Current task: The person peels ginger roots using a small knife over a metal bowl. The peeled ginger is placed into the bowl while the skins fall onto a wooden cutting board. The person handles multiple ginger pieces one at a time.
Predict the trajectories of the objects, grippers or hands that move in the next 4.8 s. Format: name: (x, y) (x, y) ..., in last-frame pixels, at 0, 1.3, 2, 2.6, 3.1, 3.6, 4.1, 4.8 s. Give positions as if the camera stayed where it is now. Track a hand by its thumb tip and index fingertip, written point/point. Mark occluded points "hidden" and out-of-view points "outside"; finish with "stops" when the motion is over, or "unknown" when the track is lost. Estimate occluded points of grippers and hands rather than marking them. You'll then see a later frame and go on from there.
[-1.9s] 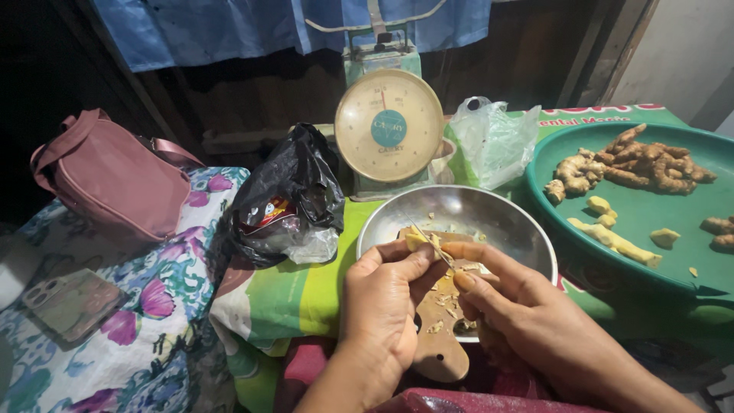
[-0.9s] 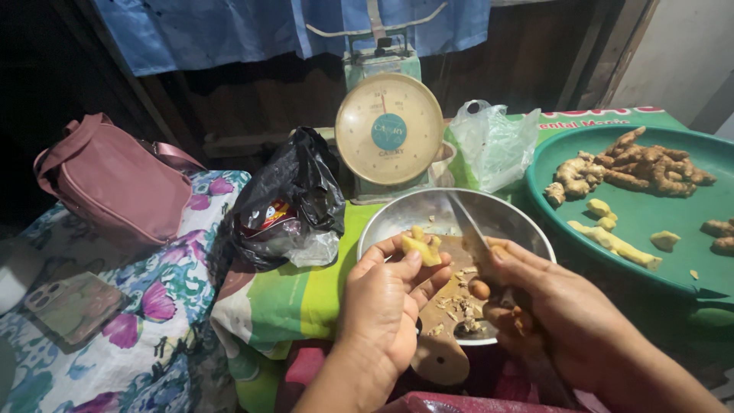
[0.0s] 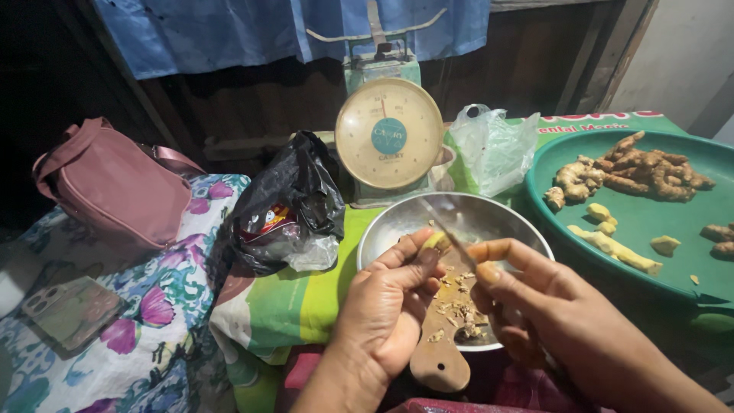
small peeled ginger piece: (436, 243) (444, 247) (446, 255) (437, 254) (414, 238) (424, 245) (435, 252) (443, 247)
small kitchen knife: (470, 262) (458, 270) (496, 240) (489, 242) (453, 267) (453, 264) (458, 259) (471, 247)
left hand: (430, 257)/(430, 232) (418, 276)/(426, 245) (432, 259)/(443, 251) (431, 252)/(426, 227) (422, 255)/(412, 227) (432, 260)/(422, 232) (448, 259)/(441, 235) (426, 255)/(436, 240)
right hand: (495, 276)/(479, 266) (468, 291)/(458, 261) (503, 253)/(483, 242) (504, 258)/(488, 244) (473, 283)/(447, 256) (468, 284)/(453, 268) (474, 274)/(460, 267) (493, 268)/(473, 251)

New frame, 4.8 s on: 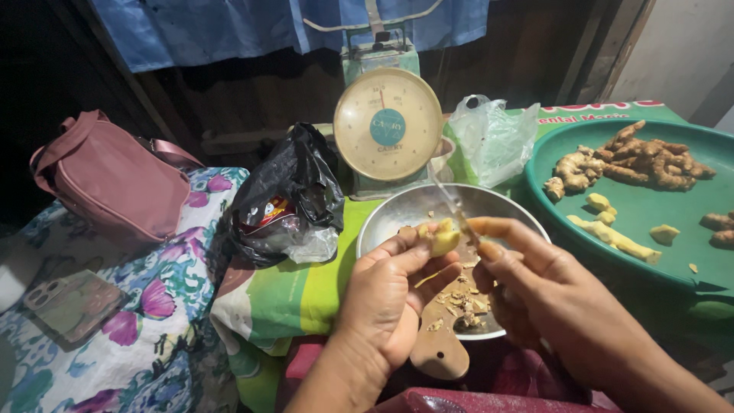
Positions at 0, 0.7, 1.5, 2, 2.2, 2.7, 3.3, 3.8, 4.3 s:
small peeled ginger piece: (442, 237) (430, 240) (435, 246) (440, 247) (444, 251) (451, 251) (438, 250) (414, 258) (451, 284)
small kitchen knife: (470, 237) (455, 256) (493, 245) (468, 260) (474, 267) (491, 246) (507, 226) (504, 252) (516, 268)
left hand: (425, 245)/(434, 230) (413, 227)/(421, 228) (413, 232)/(419, 228) (427, 240)/(435, 227) (430, 245)/(439, 229) (435, 243)/(440, 233) (423, 248)/(435, 240) (401, 253)/(410, 251) (444, 288)/(436, 276)
right hand: (492, 257)/(472, 241) (474, 273)/(456, 241) (506, 243)/(482, 236) (489, 270)/(468, 236) (491, 272)/(465, 240) (467, 271)/(452, 247) (507, 247)/(490, 242) (490, 256)/(490, 242) (482, 284)/(479, 261)

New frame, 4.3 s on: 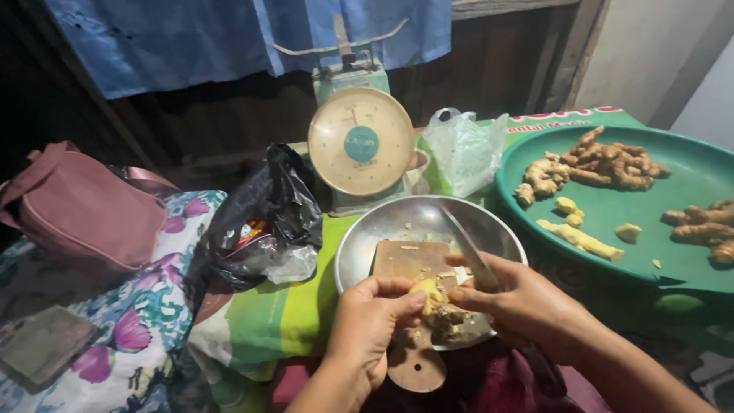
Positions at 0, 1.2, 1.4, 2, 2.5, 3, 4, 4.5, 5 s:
small peeled ginger piece: (428, 295) (617, 272) (651, 268) stops
small kitchen knife: (485, 275) (499, 279) (501, 279) (510, 298) (470, 297) (438, 295) (431, 271) (431, 291) (438, 296)
wooden cutting board: (413, 275) (440, 305) (431, 308) (409, 272) (359, 266) (345, 271) (390, 303) (372, 268) (368, 249)
left hand: (419, 299)/(411, 288) (420, 315)/(405, 270) (404, 303)/(381, 272) (400, 211)/(395, 173) (343, 212)/(338, 183) (330, 220)/(319, 191) (382, 245)/(365, 211) (353, 233)/(339, 198) (339, 216)/(322, 186)
right hand: (454, 293)/(452, 271) (588, 241)/(579, 232) (496, 298)/(486, 299) (477, 279)/(473, 270) (479, 327)/(481, 330) (463, 308)/(461, 301) (426, 251)/(418, 251) (425, 282)/(424, 286) (431, 286)/(431, 298)

